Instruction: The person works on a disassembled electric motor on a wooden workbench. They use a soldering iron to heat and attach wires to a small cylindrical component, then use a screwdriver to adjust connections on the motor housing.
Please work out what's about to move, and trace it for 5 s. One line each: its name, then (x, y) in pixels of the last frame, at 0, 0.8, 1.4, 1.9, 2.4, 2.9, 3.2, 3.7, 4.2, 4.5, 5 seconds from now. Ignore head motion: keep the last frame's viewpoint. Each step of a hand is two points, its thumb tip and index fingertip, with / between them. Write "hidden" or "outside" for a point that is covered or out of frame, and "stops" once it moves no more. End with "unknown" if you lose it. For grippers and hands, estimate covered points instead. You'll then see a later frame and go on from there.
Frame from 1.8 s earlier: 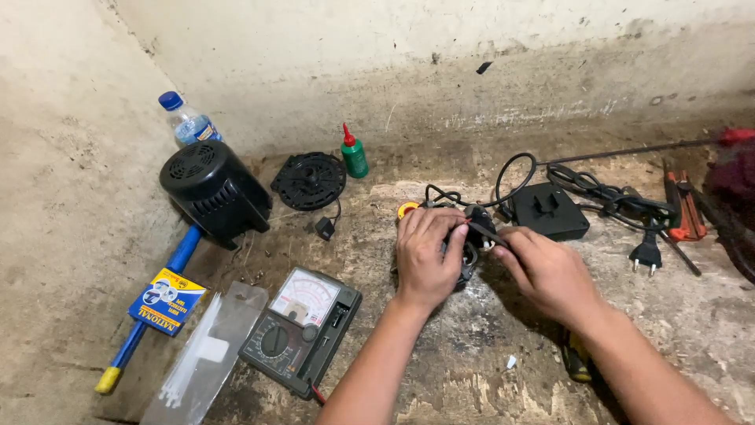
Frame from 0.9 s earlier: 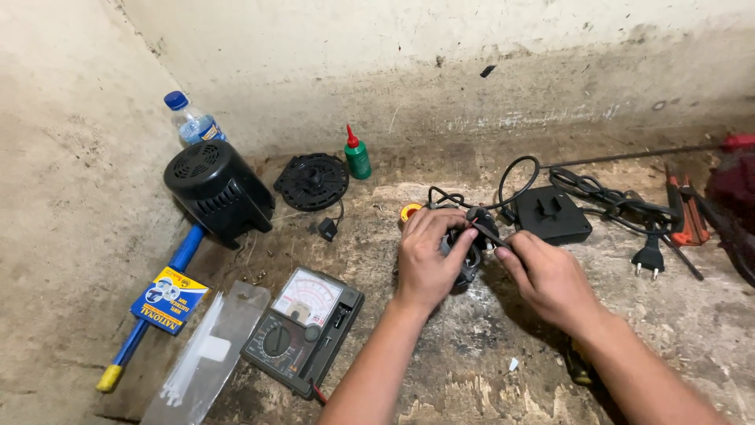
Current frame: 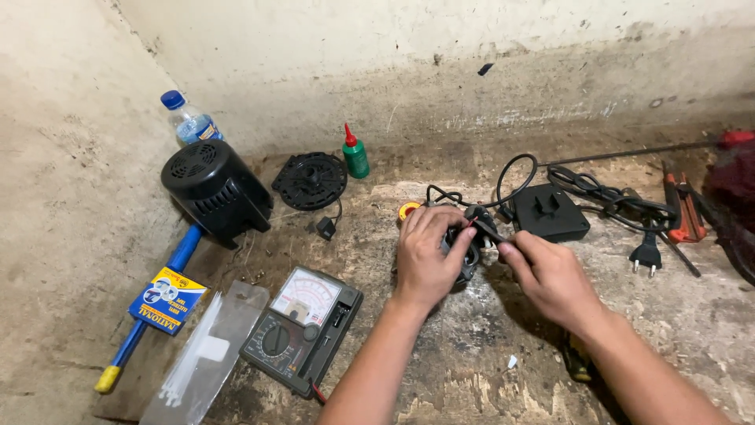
grey metal electric motor: (460, 246) (461, 247) (463, 245) (465, 246) (464, 247) (463, 247) (465, 246) (467, 247) (483, 250) (469, 245) (462, 246)
yellow-handled pliers: (497, 237) (496, 239) (494, 241) (495, 243) (492, 241) (494, 242) (493, 240) (495, 234) (687, 137) (603, 203) (592, 212)
left hand: (473, 230)/(464, 228) (465, 227)/(462, 228) (464, 227)/(462, 228) (466, 228)/(462, 228) (466, 228)/(463, 228) (466, 228)/(463, 227) (468, 228)/(463, 228) (471, 228)/(468, 227) (489, 240)/(489, 235) (481, 229)/(476, 221) (483, 250)/(474, 223)
right hand: (503, 254)/(506, 259) (500, 255)/(508, 253) (495, 259)/(507, 260) (494, 262)/(506, 267) (494, 261)/(507, 269) (497, 260)/(507, 269) (494, 258)/(505, 262) (499, 249)/(519, 258) (698, 126)/(666, 158) (582, 200)/(595, 222) (585, 217)/(602, 211)

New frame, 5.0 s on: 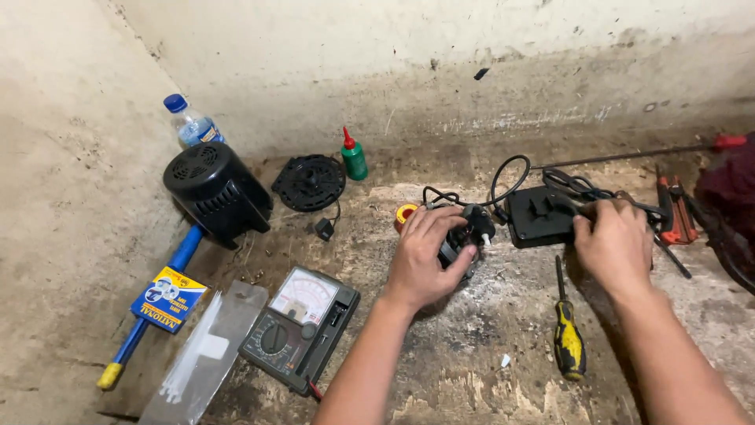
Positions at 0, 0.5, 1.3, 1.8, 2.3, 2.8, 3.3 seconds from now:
yellow-handled pliers: (584, 213) (598, 223) stops
left hand: (475, 249)/(468, 222) (466, 241)/(467, 236) (470, 241)/(467, 238) (473, 242)/(470, 239) stops
right hand: (578, 218)/(596, 212) (522, 226)/(528, 206) (487, 237)/(484, 217) (489, 238)/(493, 230) (496, 236)/(488, 217) (493, 228)/(492, 245) (492, 233)/(493, 233)

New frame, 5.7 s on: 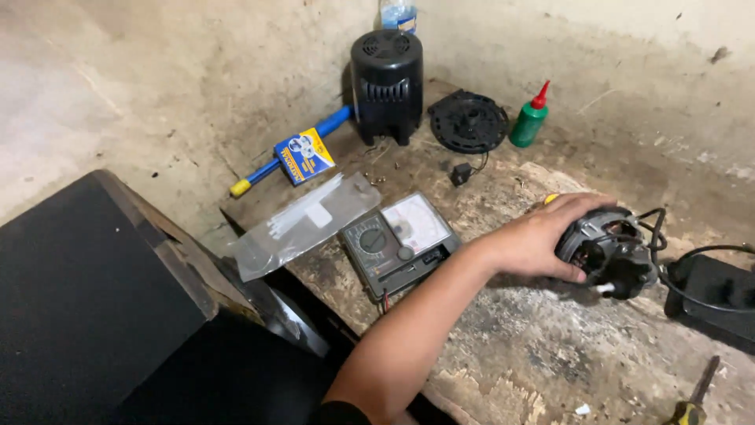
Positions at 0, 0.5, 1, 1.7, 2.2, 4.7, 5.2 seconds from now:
grey metal electric motor: (605, 250) (601, 268) (617, 265) (657, 255) stops
orange solder spool with yellow label: (551, 199) (551, 199) (551, 199) (551, 199) (551, 199) (561, 195) (566, 197)
left hand: (584, 285)/(610, 203) (573, 299)/(602, 199) (533, 297)/(555, 209) (492, 324)/(489, 233) (483, 322)/(484, 242) (630, 220)/(590, 174) (637, 208)/(594, 170)

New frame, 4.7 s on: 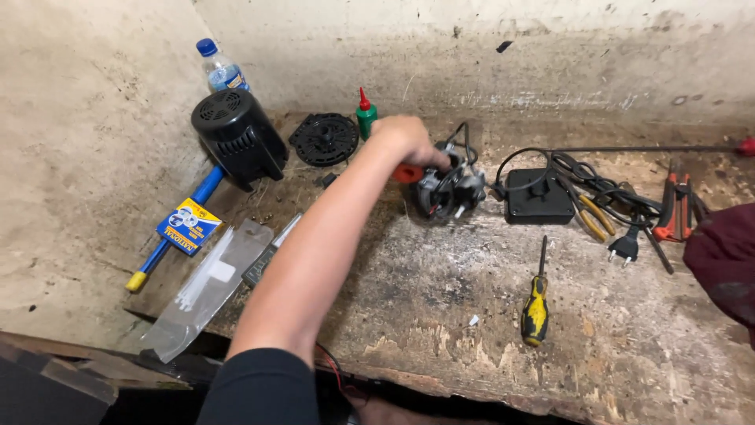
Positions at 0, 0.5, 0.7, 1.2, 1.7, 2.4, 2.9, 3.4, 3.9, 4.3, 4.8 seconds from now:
orange solder spool with yellow label: (408, 172) (412, 172) (420, 184) (450, 224) (452, 228) (371, 181) (390, 216) (388, 216) (384, 221) stops
orange-handled soldering iron: hidden hidden hidden (560, 160) (491, 203) (615, 182) (546, 210) (532, 216) (534, 217) (529, 217) (527, 217)
left hand: (450, 172)/(417, 149) (450, 162)/(418, 145) (440, 115)/(412, 131) (464, 240)/(465, 207) (476, 242)/(472, 220) (377, 169)/(379, 180) (404, 220)/(400, 214) (403, 220)/(394, 215) (398, 224)/(392, 220) (399, 225)/(397, 220) (400, 224)/(392, 224)

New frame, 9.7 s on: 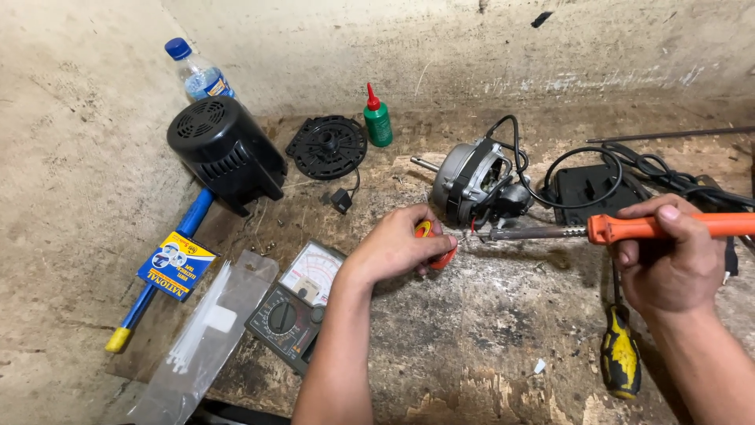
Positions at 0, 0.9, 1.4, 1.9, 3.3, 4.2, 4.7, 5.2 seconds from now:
orange solder spool with yellow label: (435, 243) (437, 243) (426, 233) (406, 201) (441, 264) (435, 257) stops
orange-handled soldering iron: (603, 230) (603, 229) (606, 231) hidden (647, 227) (619, 237) stops
left hand: (453, 245)/(443, 243) (458, 242)/(444, 242) (447, 231)/(435, 230) (411, 188)/(413, 186) (453, 278)/(440, 241) (449, 266)/(430, 228) stops

